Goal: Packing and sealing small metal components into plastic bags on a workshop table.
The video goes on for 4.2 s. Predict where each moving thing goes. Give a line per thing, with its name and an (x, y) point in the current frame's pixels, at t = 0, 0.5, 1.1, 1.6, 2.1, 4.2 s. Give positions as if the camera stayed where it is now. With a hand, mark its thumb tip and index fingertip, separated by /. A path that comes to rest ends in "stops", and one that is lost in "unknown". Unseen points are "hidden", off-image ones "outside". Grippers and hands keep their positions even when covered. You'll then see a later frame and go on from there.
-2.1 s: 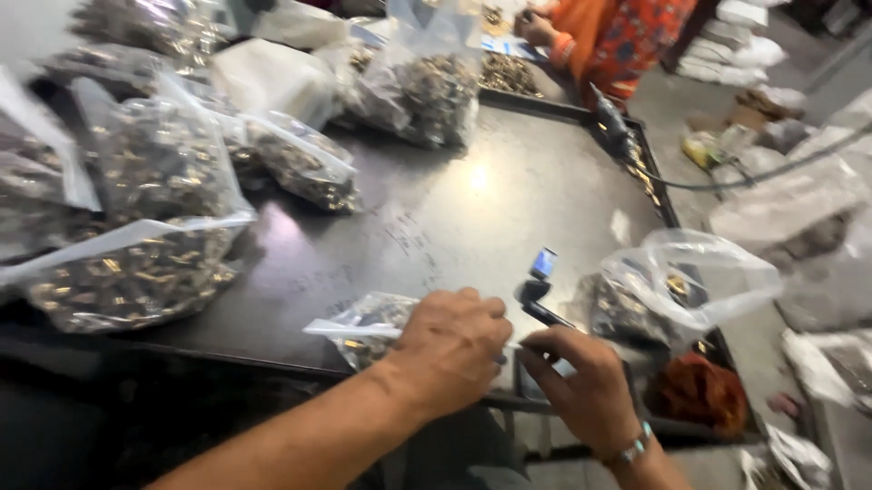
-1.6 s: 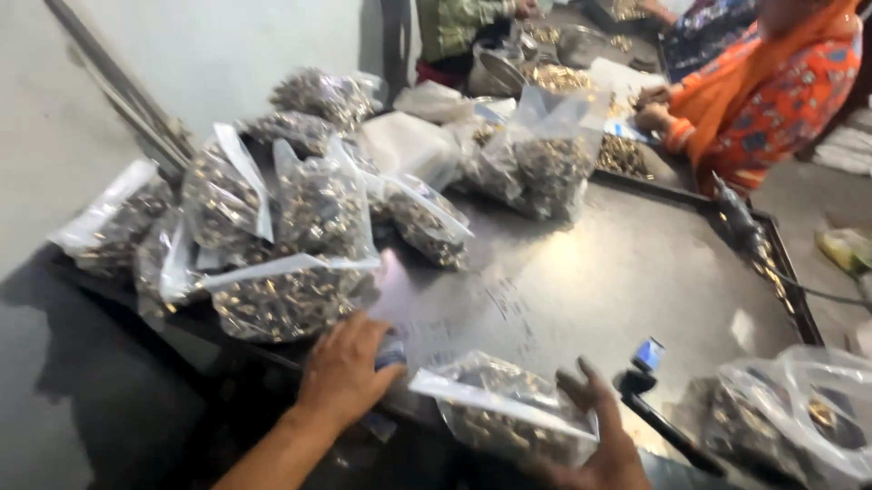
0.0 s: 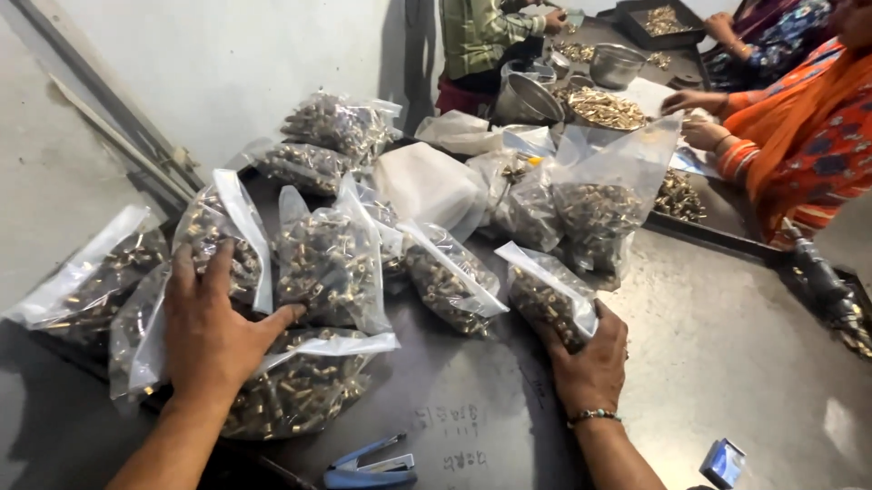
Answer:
small sealed bag of brass parts: (549, 294) (550, 297) (540, 292) (530, 298) (530, 298) (519, 282)
open bag of brass parts: (605, 211) (605, 211) (605, 211) (605, 211) (611, 207) (699, 263)
left hand: (297, 313)/(226, 242) (289, 313)/(231, 246) (296, 308)/(238, 254) (288, 306)/(234, 266) (298, 313)/(248, 259) (280, 330)/(270, 329)
right hand: (544, 326)/(600, 302) (547, 328)/(599, 302) (524, 336)/(576, 306) (554, 299)/(578, 288) (620, 175)/(648, 169) (504, 282)/(544, 263)

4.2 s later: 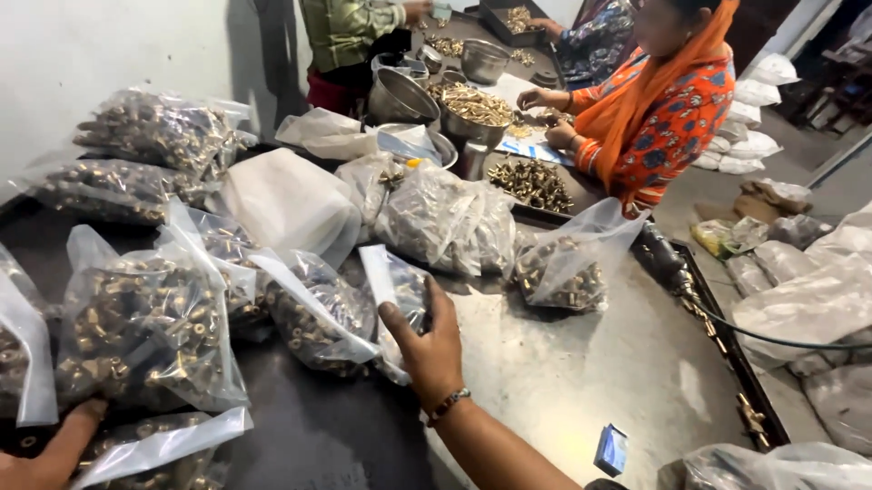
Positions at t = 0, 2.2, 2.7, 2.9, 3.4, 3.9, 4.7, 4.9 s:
small sealed bag of brass parts: (401, 306) (374, 309) stops
right hand: (383, 311)/(427, 279) (501, 280)/(506, 268) (506, 285)/(506, 282) (493, 302)/(498, 288) outside/(416, 484) outside outside outside

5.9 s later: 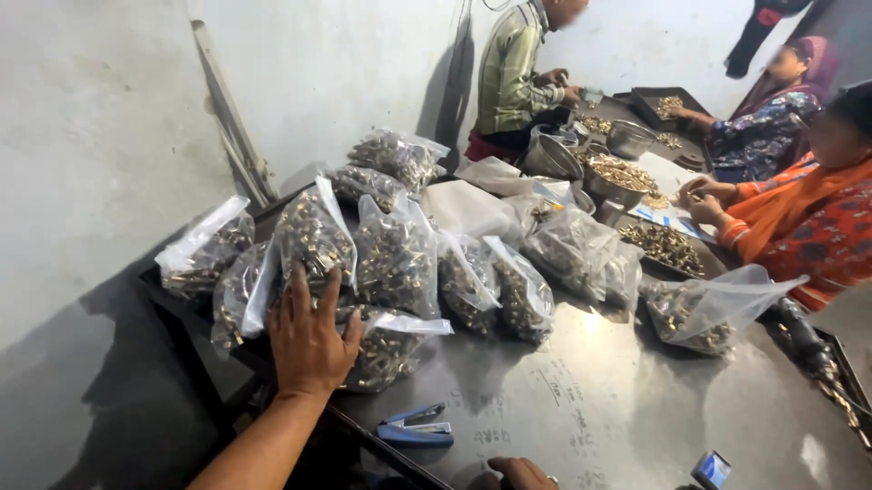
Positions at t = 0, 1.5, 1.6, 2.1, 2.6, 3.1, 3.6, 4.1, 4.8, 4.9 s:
left hand: (358, 314)/(336, 268) (342, 327)/(330, 297) (342, 329)/(332, 301) (338, 333)/(329, 312) (322, 323)/(317, 294) (347, 329)/(331, 283) (349, 324)/(332, 283) (344, 324)/(322, 283) (353, 325)/(328, 288) (356, 324)/(330, 287)
right hand: (486, 467)/(493, 453) (501, 473)/(504, 461) (502, 473)/(506, 460) (507, 471)/(507, 458) (520, 447)/(523, 433) (522, 454)/(524, 441) (521, 457)/(523, 445) (516, 461)/(516, 446) (504, 462)/(506, 447) (483, 452)/(487, 429)

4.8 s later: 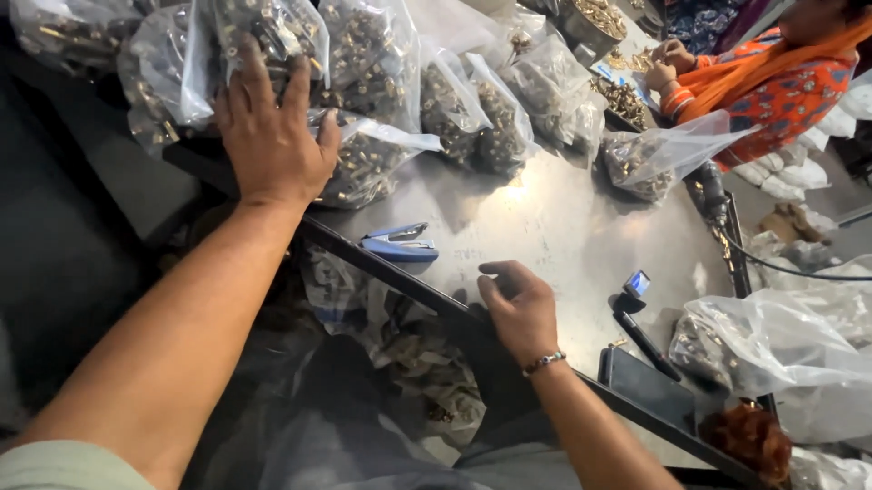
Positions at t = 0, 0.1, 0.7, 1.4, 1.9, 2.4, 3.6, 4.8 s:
left hand: (329, 123)/(299, 63) (331, 122)/(302, 63) (330, 126)/(311, 73) (310, 130)/(300, 77) (322, 131)/(297, 85) (331, 173)/(305, 103) (336, 174)/(313, 123) (339, 182)/(316, 132)
right hand: (482, 278)/(483, 267) (465, 268)/(469, 249) (403, 256)/(409, 233) (415, 252)/(420, 231) (569, 305)/(576, 284) (578, 325)/(583, 309) (578, 341)/(580, 327) (577, 343)/(583, 332)

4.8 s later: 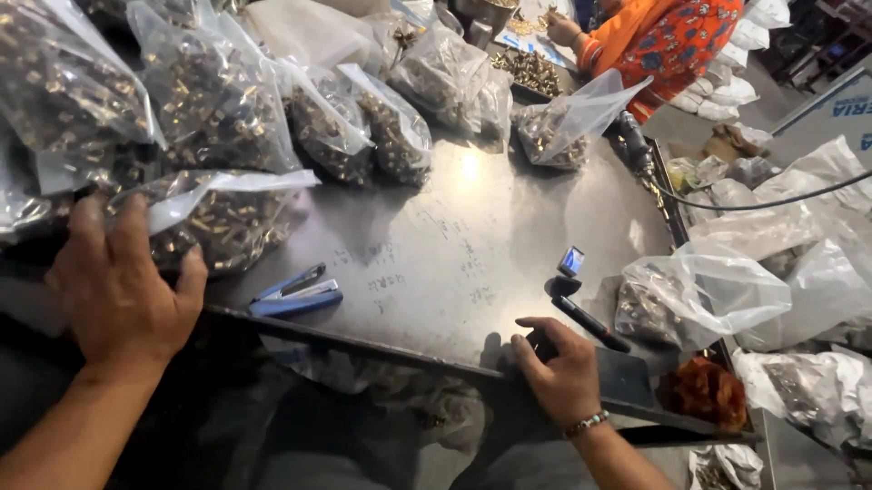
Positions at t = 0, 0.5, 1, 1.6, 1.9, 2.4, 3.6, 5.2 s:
left hand: (196, 256)/(138, 213) (195, 259)/(135, 216) (197, 259)/(138, 218) (195, 262)/(141, 220) (196, 261)/(141, 220) (187, 272)/(143, 223) (179, 252)/(113, 194) (43, 240)/(26, 227)
right hand: (516, 341)/(520, 326) (515, 346)/(520, 328) (514, 349)/(519, 332) (517, 346)/(522, 329) (517, 344)/(522, 328) (521, 343)/(526, 326) (311, 319)/(296, 301) outside

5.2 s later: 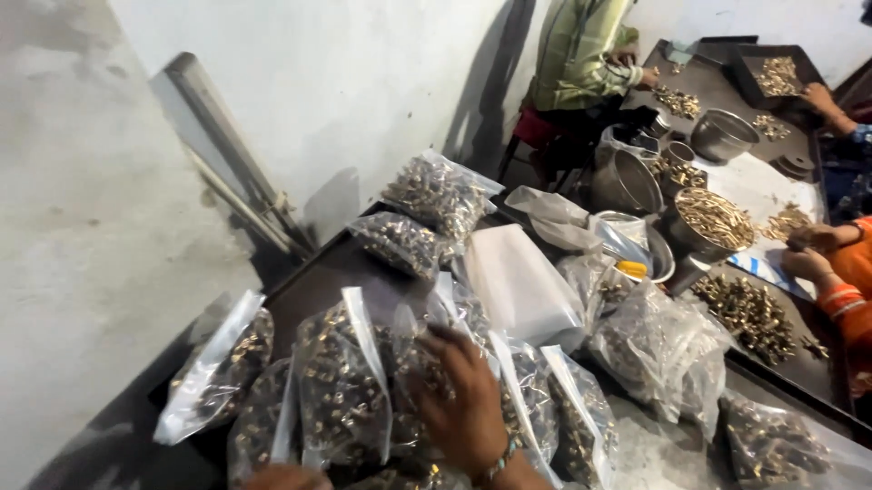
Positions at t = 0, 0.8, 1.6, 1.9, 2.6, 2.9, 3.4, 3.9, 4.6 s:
flat sealed bag of brass parts: (401, 242) (412, 231) (399, 250) (404, 230) (393, 224) (387, 216) (387, 216) (387, 216) hidden
large sealed bag of brass parts: (341, 381) (341, 381) (341, 381) (341, 381) (341, 381) (341, 381) (335, 358) (347, 335) (411, 228)
left hand: (288, 477)/(282, 460) (384, 267)/(391, 218) (380, 238)/(368, 239) (382, 218)/(374, 208) (369, 267)/(383, 221) (361, 271)/(368, 258) (333, 357)/(347, 301) (350, 320)/(338, 287) (390, 192)/(370, 181)
right hand: (411, 380)/(420, 341) (410, 266)/(423, 242) (410, 257)/(428, 259) (417, 240)/(433, 237) (405, 271)/(412, 270) (399, 286)/(413, 258) (388, 375)/(394, 357) (373, 372)/(392, 322) (415, 229)/(428, 236)

